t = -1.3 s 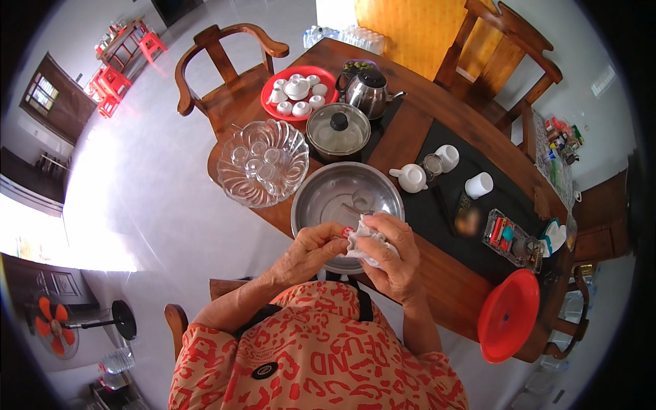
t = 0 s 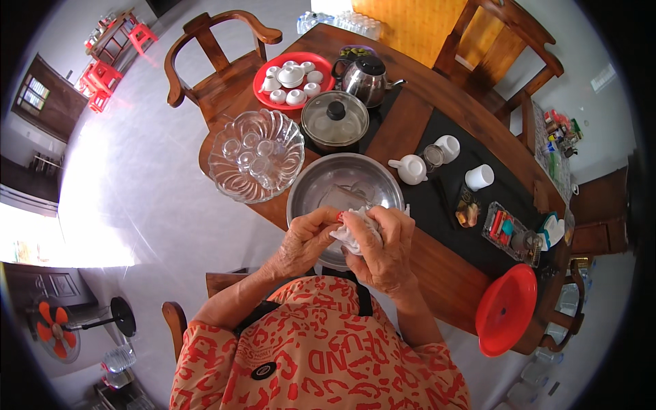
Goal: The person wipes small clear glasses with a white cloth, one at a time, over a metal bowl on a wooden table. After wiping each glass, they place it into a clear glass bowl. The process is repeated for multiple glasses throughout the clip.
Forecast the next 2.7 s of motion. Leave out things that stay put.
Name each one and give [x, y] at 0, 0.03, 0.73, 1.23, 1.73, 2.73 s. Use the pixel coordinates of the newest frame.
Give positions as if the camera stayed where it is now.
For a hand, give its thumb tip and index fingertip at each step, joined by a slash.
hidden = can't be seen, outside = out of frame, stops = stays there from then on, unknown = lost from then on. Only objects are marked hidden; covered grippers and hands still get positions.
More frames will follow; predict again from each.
small clear glass with red and blue logo: [348, 224] [349, 225] [346, 218] [337, 204] [335, 207] [343, 210]
white cloth: [358, 232] [358, 232] [367, 227] [374, 230] [375, 223] [388, 222]
left hand: [340, 229]/[347, 222] [341, 230]/[348, 223] [334, 224]/[341, 220] [314, 211]/[325, 214] [309, 211]/[320, 213] [329, 221]/[339, 218]
right hand: [355, 241]/[358, 215] [354, 241]/[356, 216] [366, 238]/[371, 219] [365, 241]/[372, 224] [367, 235]/[374, 216] [378, 231]/[386, 212]

